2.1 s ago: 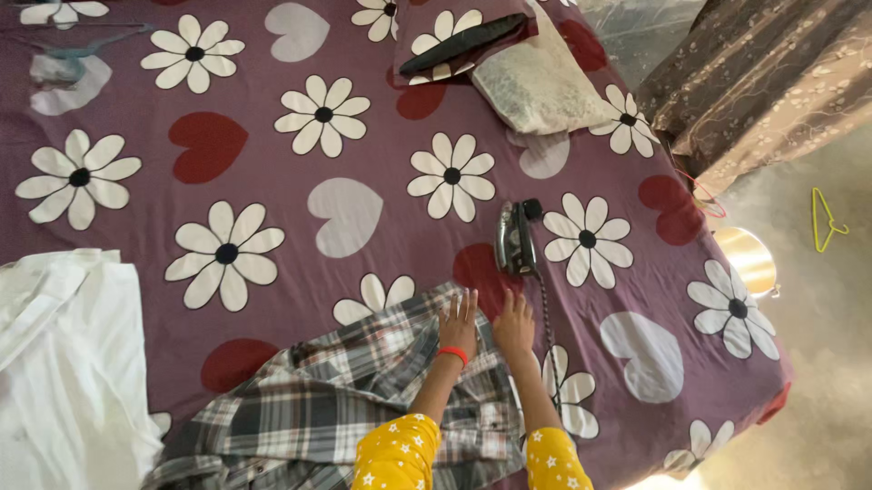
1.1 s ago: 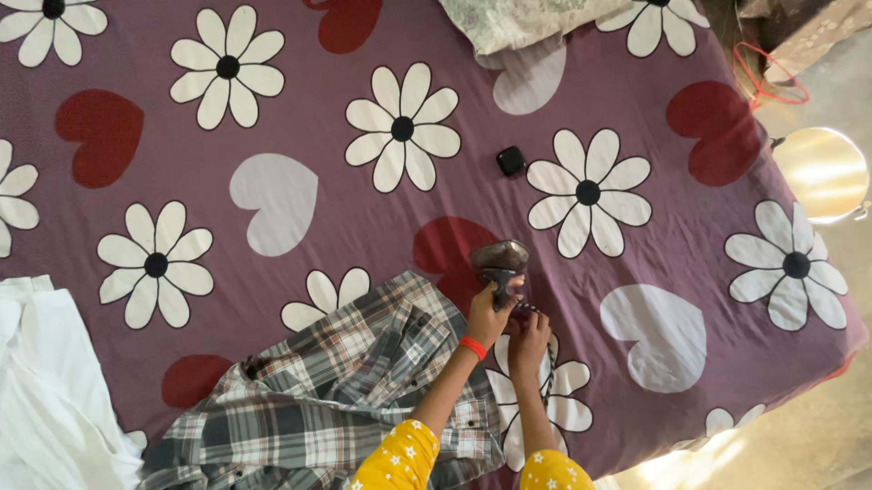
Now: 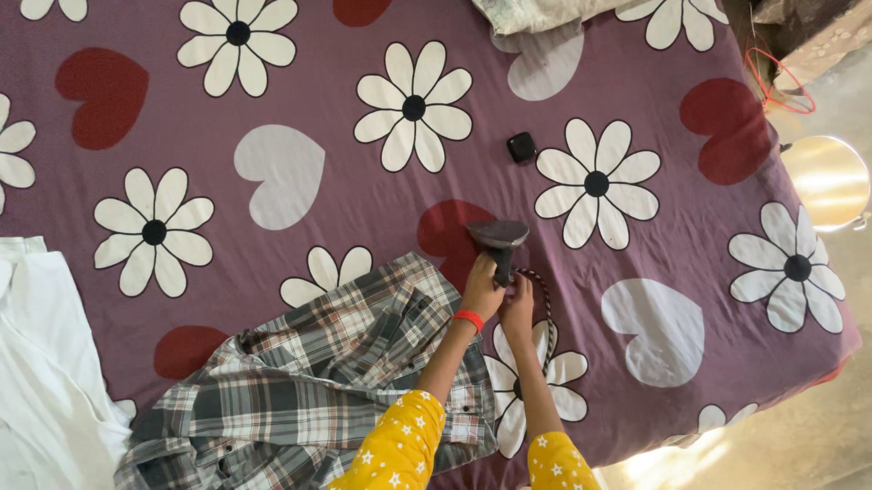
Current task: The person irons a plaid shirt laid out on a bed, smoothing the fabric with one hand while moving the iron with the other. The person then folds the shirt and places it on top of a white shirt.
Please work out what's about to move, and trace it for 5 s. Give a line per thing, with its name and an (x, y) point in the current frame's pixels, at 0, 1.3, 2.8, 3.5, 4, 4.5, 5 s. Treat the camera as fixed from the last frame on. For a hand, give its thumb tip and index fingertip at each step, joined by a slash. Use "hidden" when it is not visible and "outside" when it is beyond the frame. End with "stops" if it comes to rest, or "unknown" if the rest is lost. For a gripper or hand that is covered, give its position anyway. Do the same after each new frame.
grey plaid shirt: (313, 384) (313, 384) (313, 384) (359, 374) (341, 374) (340, 369) (284, 366)
left hand: (502, 278)/(498, 258) (414, 422)/(415, 392) (141, 403)/(171, 388) (158, 387)/(185, 379) (156, 400)/(175, 387) (164, 415)/(172, 403) (98, 430)/(96, 435)
right hand: (504, 294)/(512, 271) (408, 434)/(417, 400) outside outside/(202, 484) outside/(201, 485) (221, 475)/(209, 450) (177, 475)/(162, 454)

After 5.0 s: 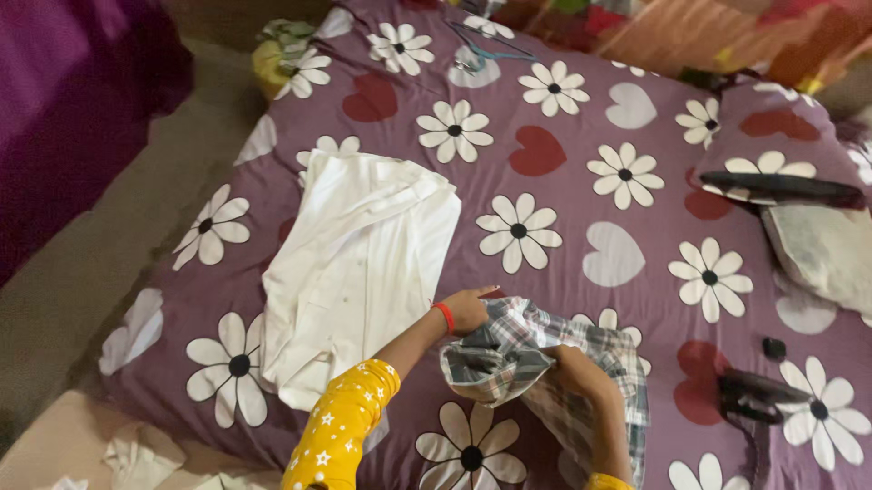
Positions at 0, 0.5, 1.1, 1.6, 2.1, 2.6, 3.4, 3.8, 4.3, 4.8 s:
grey plaid shirt: (559, 370) (548, 345) (517, 238) (453, 85) (439, 129) (365, 222) (357, 224) (353, 227) (361, 227) (368, 228)
left hand: (476, 322)/(466, 325) (431, 286)/(432, 283) (405, 141)/(404, 140) outside (351, 130)/(351, 132) (314, 295)/(327, 289) (292, 297)/(294, 289) (312, 268)/(303, 258) (345, 266)/(341, 245) (346, 265)/(343, 245)
right hand: (548, 371)/(534, 354) (572, 297)/(551, 285) (588, 147)/(598, 139) outside (520, 118)/(507, 100) (418, 288)/(406, 277) (387, 315)/(373, 303) (386, 234)/(382, 230) (315, 194)/(334, 184) (380, 161)/(377, 164)

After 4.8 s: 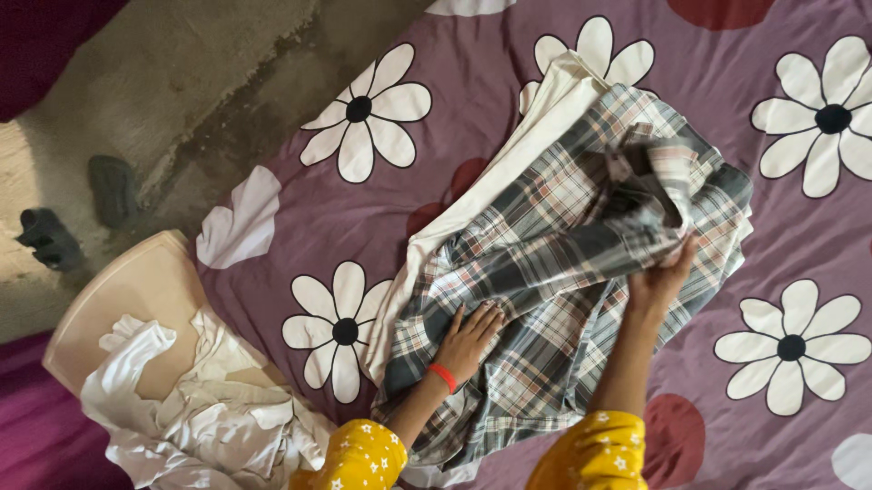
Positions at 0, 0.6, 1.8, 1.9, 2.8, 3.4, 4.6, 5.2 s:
grey plaid shirt: (559, 279) (565, 274) (527, 241) (531, 242) (631, 345) (627, 350) (652, 338) (638, 366)
left hand: (480, 345)/(500, 314) (485, 352)/(503, 323) (400, 281)/(394, 278) (399, 282)/(397, 280) (420, 375)/(419, 369) (413, 401)/(400, 391) (415, 381)/(386, 356) (466, 403)/(459, 364)
right hand: (689, 241)/(677, 231) (709, 226)/(737, 223) (537, 158)/(533, 135) (562, 196)/(561, 180) (645, 439)/(632, 446) (557, 444)/(556, 455) (688, 345)/(688, 350) (537, 324)/(520, 292)

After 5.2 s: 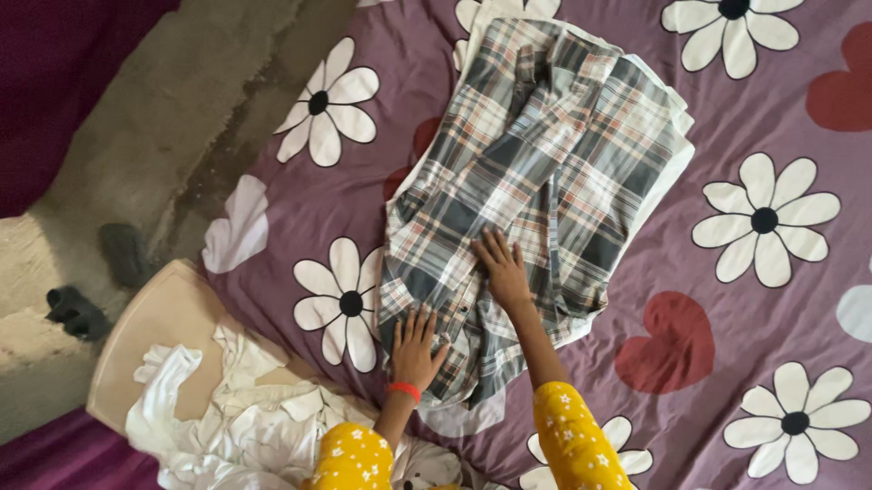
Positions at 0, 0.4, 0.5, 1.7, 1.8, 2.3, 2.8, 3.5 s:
left hand: (446, 345)/(432, 311) (459, 331)/(453, 302) (459, 328)/(456, 298) outside outside outside (314, 445)/(270, 454) (308, 429)/(256, 429)
right hand: (496, 265)/(473, 238) (464, 321)/(464, 287) (463, 327)/(461, 293) outside outside (369, 484)/(318, 483) (321, 439)/(275, 437) (268, 410)/(259, 394)

